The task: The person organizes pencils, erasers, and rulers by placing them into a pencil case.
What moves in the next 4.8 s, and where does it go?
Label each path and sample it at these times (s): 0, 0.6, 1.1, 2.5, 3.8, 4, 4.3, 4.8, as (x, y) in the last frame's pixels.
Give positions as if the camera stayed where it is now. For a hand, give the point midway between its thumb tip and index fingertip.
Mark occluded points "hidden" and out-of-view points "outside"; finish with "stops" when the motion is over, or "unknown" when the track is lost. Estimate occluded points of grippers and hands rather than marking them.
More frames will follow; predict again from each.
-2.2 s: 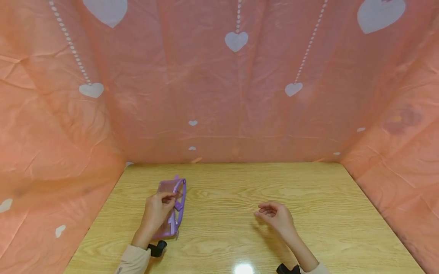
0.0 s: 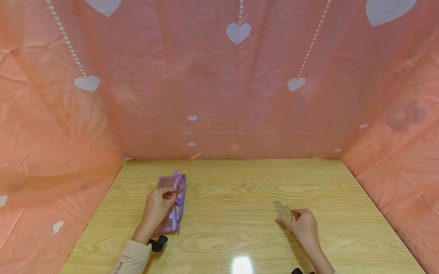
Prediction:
clear plastic protractor: (283, 212) (284, 213) (285, 212) (289, 215) (284, 210) (282, 210) (278, 207) (272, 206)
right hand: (282, 216) (283, 216) (285, 215) (294, 215) (288, 209) (286, 208) (283, 207) (277, 204)

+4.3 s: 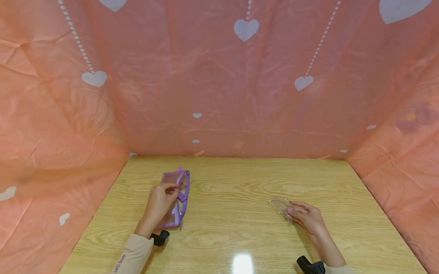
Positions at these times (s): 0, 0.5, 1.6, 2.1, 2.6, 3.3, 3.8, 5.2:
clear plastic protractor: (281, 207) (275, 205) (258, 195) (250, 194) (242, 194) (233, 195) (225, 195) (205, 194)
right hand: (286, 207) (280, 204) (263, 193) (254, 192) (247, 191) (239, 192) (232, 191) (213, 191)

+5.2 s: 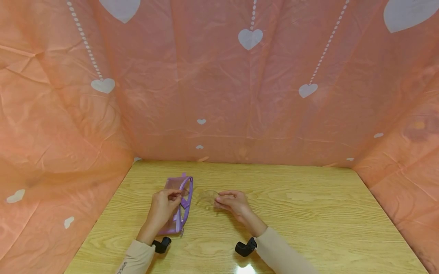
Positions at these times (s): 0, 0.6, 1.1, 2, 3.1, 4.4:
clear plastic protractor: (209, 200) (199, 202) (191, 202) (185, 205) (182, 209) hidden
right hand: (216, 197) (206, 199) (198, 199) (189, 204) (183, 210) (202, 202)

